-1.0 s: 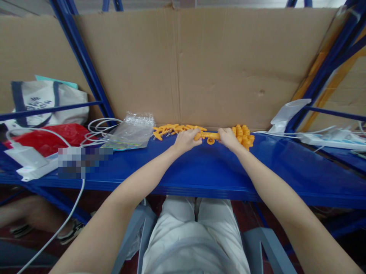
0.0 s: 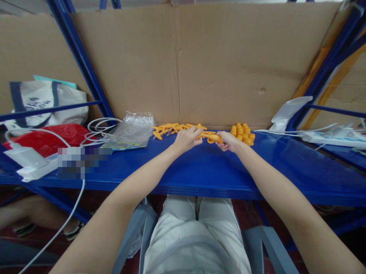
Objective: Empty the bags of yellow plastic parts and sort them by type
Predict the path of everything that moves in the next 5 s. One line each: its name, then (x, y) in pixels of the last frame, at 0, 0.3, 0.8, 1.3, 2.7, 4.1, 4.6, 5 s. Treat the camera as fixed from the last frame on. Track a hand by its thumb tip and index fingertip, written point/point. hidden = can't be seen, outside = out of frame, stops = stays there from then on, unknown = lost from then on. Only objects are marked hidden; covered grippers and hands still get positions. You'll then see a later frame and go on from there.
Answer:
yellow plastic tube with lever: (212, 135) (210, 133) (218, 129) hidden hidden hidden hidden hidden
left hand: (199, 137)/(201, 131) (197, 135)/(199, 129) (197, 143)/(198, 133) (195, 141)/(194, 134) (194, 140)/(193, 135) (194, 126)/(187, 134) (199, 133)/(193, 137) (204, 146)/(199, 145)
right hand: (212, 133)/(214, 139) (214, 129)/(214, 133) (216, 132)/(217, 127) (213, 138)/(214, 136) (213, 140)/(210, 137) (214, 139)/(206, 133) (218, 136)/(210, 130) (224, 137)/(219, 133)

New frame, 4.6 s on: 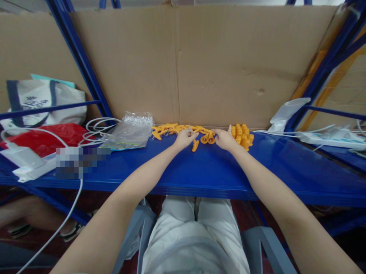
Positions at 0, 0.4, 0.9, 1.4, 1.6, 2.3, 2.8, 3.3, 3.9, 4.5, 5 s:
curved yellow plastic lever: (195, 145) (198, 142) (198, 142) (198, 140) (198, 140) (199, 140) (197, 138) (197, 138) (199, 135) (196, 133) (196, 133)
left hand: (198, 133)/(192, 138) (203, 146)/(198, 146) (202, 145)/(195, 147) (200, 145)/(194, 146) (200, 145)/(194, 146) (201, 145)/(195, 148) (196, 142)/(194, 144) (195, 140)/(193, 141) (197, 136)/(197, 132) stops
right hand: (217, 136)/(209, 130) (223, 137)/(218, 134) (218, 142)/(219, 139) (215, 137)/(214, 131) (215, 137)/(213, 133) (218, 134)/(213, 131) (220, 133)/(213, 130) (218, 134)/(211, 131) (213, 138)/(207, 133) (214, 135)/(210, 126) (212, 125)/(215, 132)

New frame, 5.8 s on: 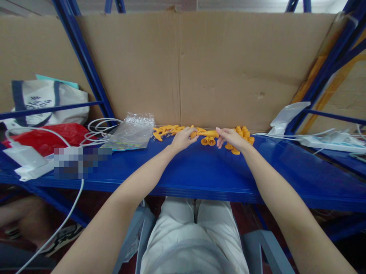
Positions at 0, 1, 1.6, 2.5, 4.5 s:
left hand: (196, 136)/(197, 132) (196, 137)/(197, 133) (196, 137)/(197, 132) (195, 143)/(194, 141) (192, 142)/(195, 141)
right hand: (212, 127)/(217, 136) (212, 134)/(214, 134) (210, 134)/(214, 132) (212, 138)/(205, 134) (207, 147)/(204, 138)

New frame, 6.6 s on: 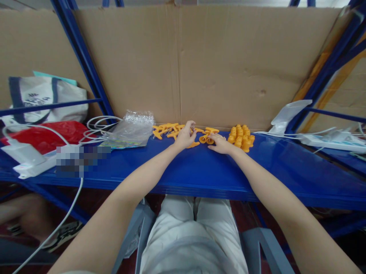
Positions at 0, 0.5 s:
left hand: (195, 131)/(196, 125) (198, 132)/(197, 136)
right hand: (207, 146)/(203, 136) (213, 141)/(209, 132)

